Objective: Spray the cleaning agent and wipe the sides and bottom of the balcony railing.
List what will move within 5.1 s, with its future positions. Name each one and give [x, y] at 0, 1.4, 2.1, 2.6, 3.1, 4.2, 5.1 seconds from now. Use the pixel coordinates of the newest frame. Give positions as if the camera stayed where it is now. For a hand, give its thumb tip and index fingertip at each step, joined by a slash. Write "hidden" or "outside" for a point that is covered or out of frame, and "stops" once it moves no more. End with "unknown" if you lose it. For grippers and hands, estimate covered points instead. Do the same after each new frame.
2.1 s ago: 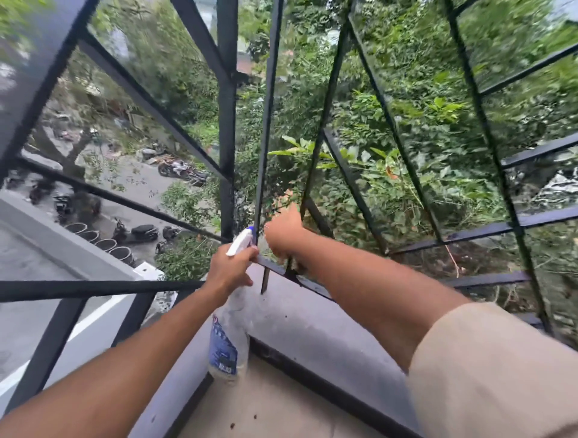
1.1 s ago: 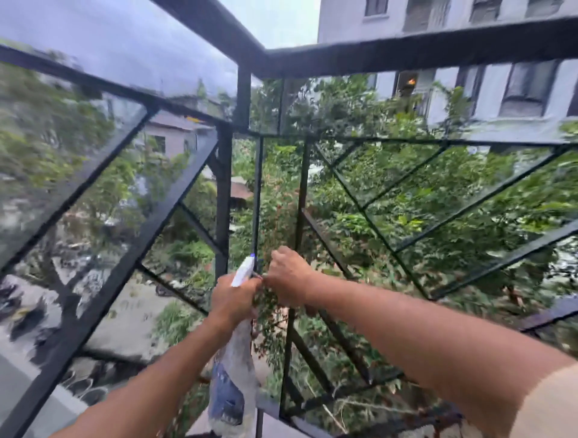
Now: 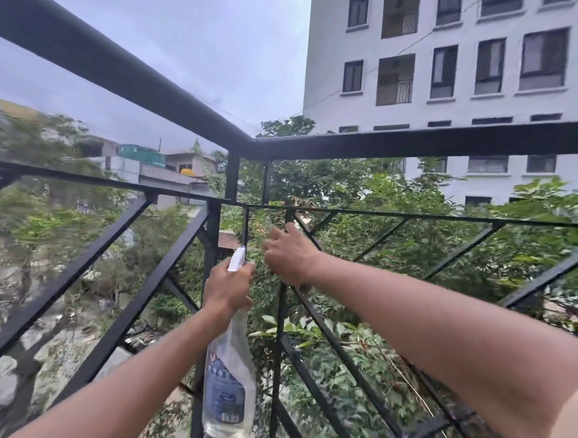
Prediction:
clear spray bottle with blue label: [231, 352] [242, 305] [231, 217] [250, 242] [273, 236] [237, 199] [238, 186]
brown cleaning cloth: [298, 284] [280, 240] [296, 219] [355, 239] [346, 226] [306, 235] [303, 225]
left hand: [252, 260]/[249, 261] [261, 232]/[260, 235] [281, 190]/[276, 203] [299, 220]/[298, 223] [316, 226]/[312, 221] [282, 193]/[281, 184] [287, 178]/[281, 168]
right hand: [276, 261]/[274, 260] [278, 245]/[275, 234] [298, 229]/[287, 212] [366, 243]/[344, 227] [342, 225]/[349, 219] [296, 232]/[306, 233] [287, 219]/[297, 230]

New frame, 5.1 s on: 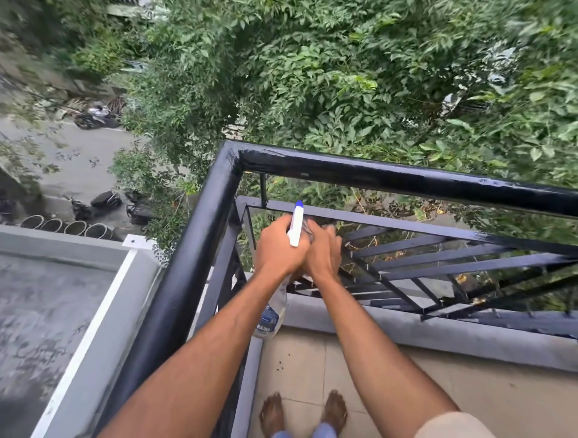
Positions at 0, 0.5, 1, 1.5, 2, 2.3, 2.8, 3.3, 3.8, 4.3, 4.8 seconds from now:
clear spray bottle with blue label: [275, 300] [275, 300] [272, 302] [265, 307] [266, 309] [267, 302] [265, 314] [277, 335] [298, 328] [311, 324] [329, 314]
brown cleaning cloth: [308, 234] [310, 227] [308, 231] [296, 232] [308, 237] [317, 237] [317, 249] [355, 282] [368, 297] [365, 289] [381, 278]
left hand: [299, 230]/[296, 238] [299, 230]/[297, 238] [297, 231]/[296, 234] [283, 236]/[284, 235] [288, 246]/[290, 246] [288, 235]/[290, 241] [294, 248]/[295, 255] [311, 264]/[308, 275] [324, 264]/[323, 272] [340, 266]/[336, 272] [361, 258]/[357, 266]
right hand: [295, 236]/[302, 230] [310, 245]/[311, 220] [305, 239]/[310, 218] [293, 236]/[298, 219] [312, 249]/[315, 221] [323, 249]/[323, 222] [320, 261]/[314, 234] [347, 279]/[356, 266] [363, 296]/[363, 281] [357, 285]/[367, 271] [374, 277]/[386, 266]

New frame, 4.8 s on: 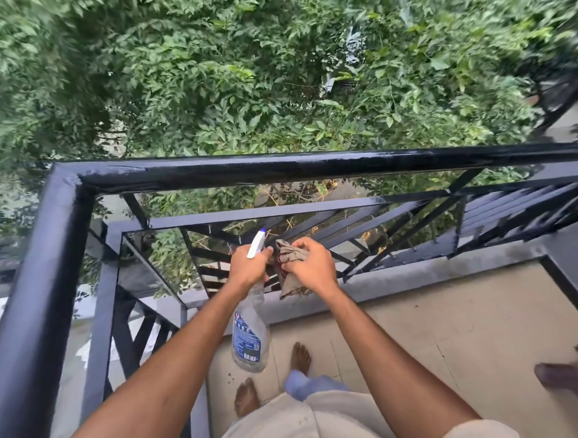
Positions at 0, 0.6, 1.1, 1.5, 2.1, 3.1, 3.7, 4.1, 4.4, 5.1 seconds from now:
clear spray bottle with blue label: [251, 316] [246, 308] [225, 316] [216, 318] [205, 314] [206, 325] [225, 322] [232, 315] [238, 310] [243, 299]
brown cleaning cloth: [290, 264] [288, 232] [256, 239] [279, 234] [223, 245] [241, 261] [281, 265] [274, 273] [285, 270] [288, 264]
left hand: [269, 250]/[266, 259] [267, 246]/[261, 256] [244, 256]/[237, 261] [236, 255]/[230, 262] [205, 249]/[207, 259] [215, 253]/[216, 266] [238, 256]/[238, 267] [247, 251]/[247, 263] [261, 250]/[258, 257] [276, 258]/[269, 251]
right hand: [284, 265]/[291, 251] [281, 234]/[289, 217] [255, 248]/[257, 228] [281, 241]/[281, 221] [211, 246]/[218, 232] [239, 253]/[241, 243] [281, 267]/[285, 254] [282, 282]/[268, 256] [309, 274]/[287, 263] [281, 288]/[283, 241]

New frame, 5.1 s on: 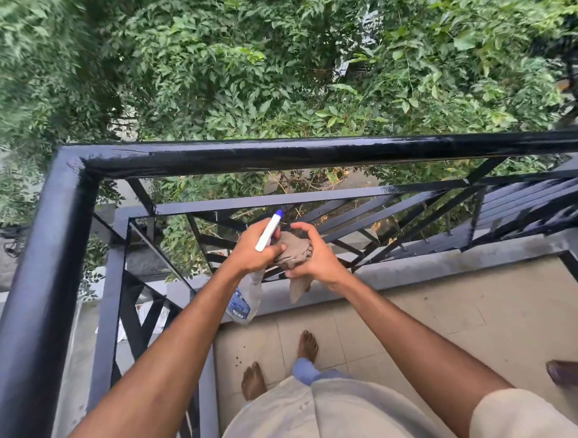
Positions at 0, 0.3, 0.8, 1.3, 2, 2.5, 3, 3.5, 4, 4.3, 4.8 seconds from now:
clear spray bottle with blue label: [247, 289] [247, 289] [248, 295] [237, 310] [253, 350] [259, 331] [242, 326] [244, 316] [254, 314] [257, 308] [264, 300]
brown cleaning cloth: [294, 255] [294, 265] [288, 247] [291, 237] [274, 229] [264, 235] [268, 236] [289, 231] [290, 228] [338, 214] [340, 211]
left hand: [282, 249]/[275, 240] [280, 252]/[275, 243] [274, 253]/[268, 246] [263, 248]/[262, 255] [259, 277]/[254, 282] [262, 254]/[261, 268] [258, 253]/[257, 256] [262, 249]/[263, 252] [273, 246]/[274, 252] [276, 241]/[277, 246] [285, 243]/[285, 246]
right hand: [287, 279]/[290, 231] [285, 257]/[282, 230] [277, 262]/[284, 238] [296, 248]/[298, 223] [268, 237]/[283, 219] [264, 237]/[268, 230] [276, 244]/[267, 228] [295, 236]/[293, 224] [287, 233]/[296, 221] [332, 209]/[352, 210] [336, 211]/[353, 209]

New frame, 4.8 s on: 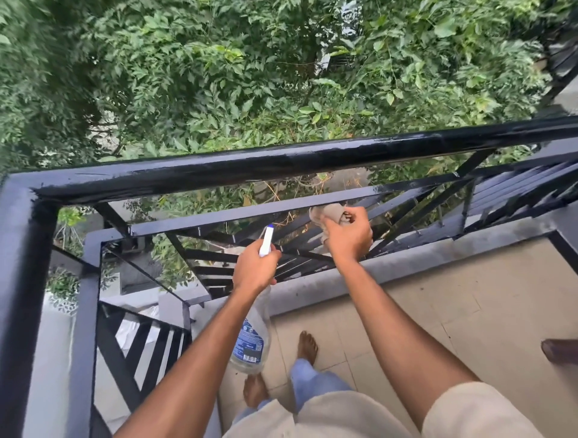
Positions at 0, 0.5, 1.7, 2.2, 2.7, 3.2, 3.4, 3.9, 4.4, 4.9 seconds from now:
clear spray bottle with blue label: [255, 318] [222, 335] [222, 326] [222, 326] [218, 325] [219, 331] [219, 337] [257, 341] [274, 331] [293, 315]
brown cleaning cloth: [329, 216] [260, 247] [251, 248] [252, 244] [247, 255] [255, 249] [250, 252] [307, 278] [321, 275] [325, 265]
left hand: [274, 254]/[274, 258] [231, 265]/[235, 267] [233, 261]/[236, 261] [235, 263]/[237, 263] [233, 261]/[234, 260] [237, 258]/[233, 263] [241, 256]/[232, 264] [281, 267]/[275, 276] [285, 268]/[280, 281] [303, 263]/[304, 270]
right hand: [325, 217]/[342, 213] [257, 251]/[263, 241] [260, 258]/[248, 242] [259, 248]/[251, 241] [260, 272]/[247, 247] [267, 264]/[253, 241] [261, 268]/[248, 244] [312, 288]/[298, 276] [330, 283]/[315, 270] [335, 276]/[320, 258]

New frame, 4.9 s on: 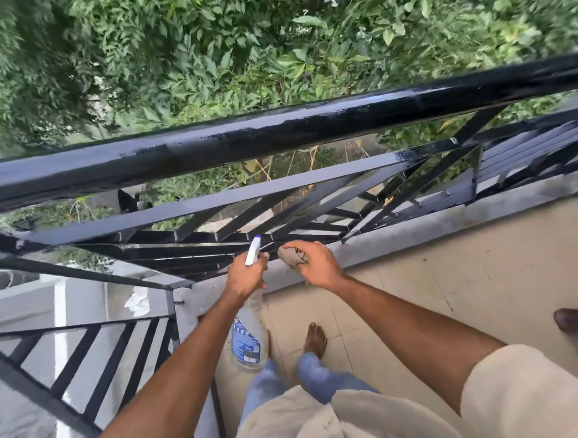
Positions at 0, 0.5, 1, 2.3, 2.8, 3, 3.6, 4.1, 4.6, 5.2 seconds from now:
clear spray bottle with blue label: [249, 316] [265, 304] [291, 285] [263, 289] [247, 302] [239, 307] [224, 313] [207, 323] [184, 336] [169, 336]
brown cleaning cloth: [292, 256] [309, 251] [345, 229] [315, 205] [289, 212] [320, 199] [311, 202] [275, 224] [243, 243] [235, 253]
left hand: [264, 256]/[265, 264] [287, 242]/[287, 249] [330, 222]/[328, 230] [289, 235]/[282, 241] [271, 246]/[260, 252] [261, 249]/[252, 257] [243, 256]/[237, 261] [224, 264]/[215, 269] [199, 275]/[192, 279] [185, 274]/[177, 279]
right hand: [302, 268]/[286, 248] [320, 265]/[306, 241] [354, 245]/[344, 213] [329, 222]/[312, 202] [306, 231]/[285, 217] [335, 215]/[324, 189] [323, 220]/[315, 198] [290, 237]/[275, 224] [248, 245]/[245, 237] [234, 256]/[229, 246]

